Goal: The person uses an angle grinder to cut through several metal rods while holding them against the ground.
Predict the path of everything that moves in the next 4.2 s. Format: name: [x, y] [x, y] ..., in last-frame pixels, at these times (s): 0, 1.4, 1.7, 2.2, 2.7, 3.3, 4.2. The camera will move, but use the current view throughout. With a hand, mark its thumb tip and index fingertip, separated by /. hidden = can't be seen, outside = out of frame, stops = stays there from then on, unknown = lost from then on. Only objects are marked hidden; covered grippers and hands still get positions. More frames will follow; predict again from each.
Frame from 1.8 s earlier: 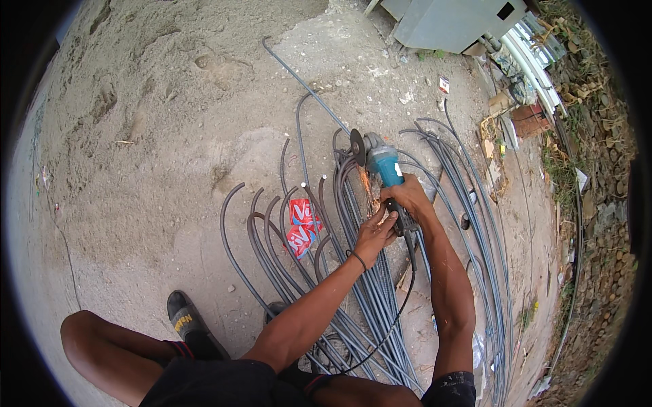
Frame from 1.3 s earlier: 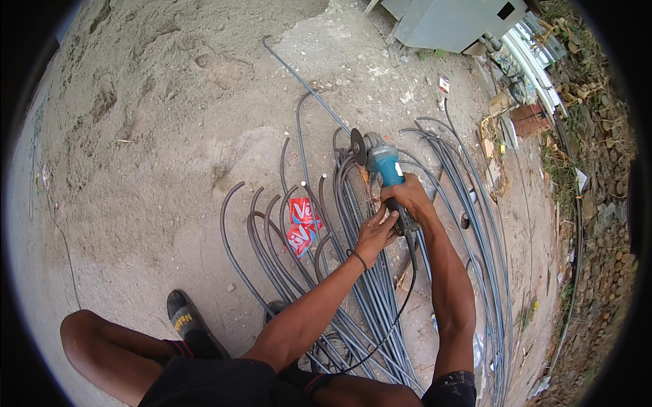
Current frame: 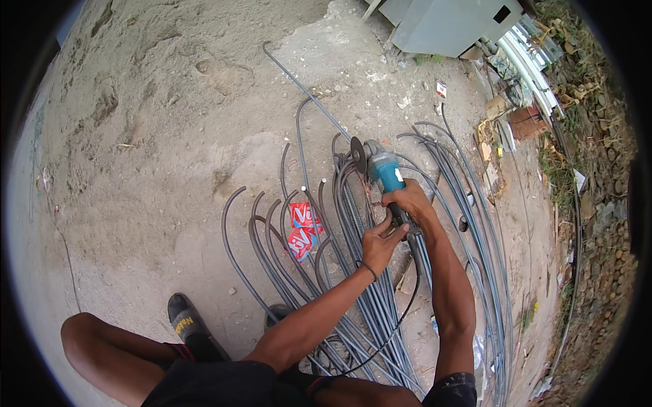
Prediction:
teal angle grinder: [386, 173] [386, 171] [385, 171] [385, 171] [386, 170] [440, 204] [468, 266]
left hand: [406, 225]/[395, 208] [406, 224]/[397, 208] [405, 222]/[397, 207] [405, 222]/[396, 206] [404, 222]/[397, 207] [374, 275]/[373, 262] [391, 273]/[389, 261]
right hand: [386, 200]/[393, 196] [386, 199]/[393, 196] [385, 199]/[392, 196] [385, 198]/[392, 195] [385, 198]/[392, 195] [431, 226]/[435, 216] [454, 290]/[458, 276]

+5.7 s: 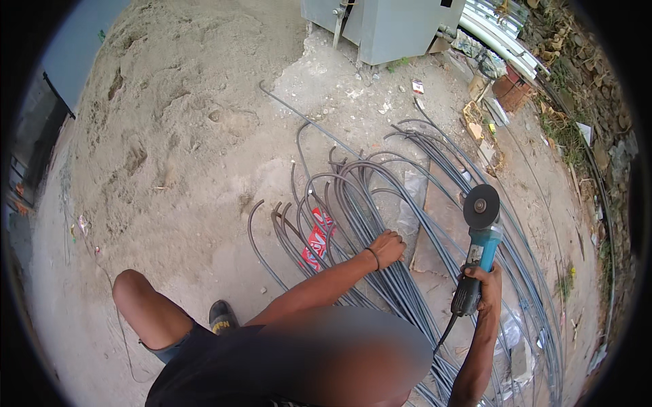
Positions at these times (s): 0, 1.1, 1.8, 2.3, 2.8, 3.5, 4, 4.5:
teal angle grinder: [481, 247] [431, 212] [339, 172] [339, 173] [339, 175] [339, 176] [340, 178] [352, 170]
bunch of hooked steel rods: [391, 270] [391, 272] [396, 282] stops
left hand: [398, 264]/[393, 257] [409, 247]/[405, 236] [363, 210]/[357, 202] [363, 212]/[360, 204] [364, 213]/[360, 206] [365, 214]/[360, 207] [366, 216]/[363, 208] [381, 222]/[368, 209]
right hand: [469, 272]/[472, 263] [426, 239]/[430, 228] [339, 190]/[347, 188] [341, 193]/[349, 190] [341, 195]/[350, 193] [342, 197]/[351, 194] [344, 197]/[352, 196] [355, 194]/[361, 191]

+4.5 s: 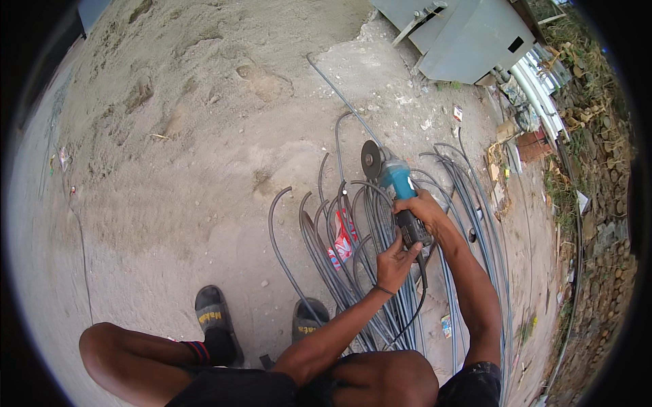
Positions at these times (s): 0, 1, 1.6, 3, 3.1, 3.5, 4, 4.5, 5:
teal angle grinder: [398, 184] [424, 190] [425, 200] [496, 315] [499, 311] [499, 287] [483, 270] [436, 183] [420, 179]
left hand: [416, 245]/[400, 226] [434, 235]/[420, 218] [430, 244]/[423, 230] [432, 304]/[437, 296] [409, 328]/[413, 317] [435, 315]/[447, 296] [429, 278]/[426, 273] [443, 221]/[436, 211] [433, 215]/[423, 205]
right hand: [397, 210]/[400, 208] [421, 212]/[425, 205] [425, 221]/[429, 214] [484, 331]/[484, 323] [486, 327]/[487, 320] [487, 309]/[490, 296] [471, 290]/[473, 280] [435, 205]/[437, 197] [420, 198]/[427, 194]

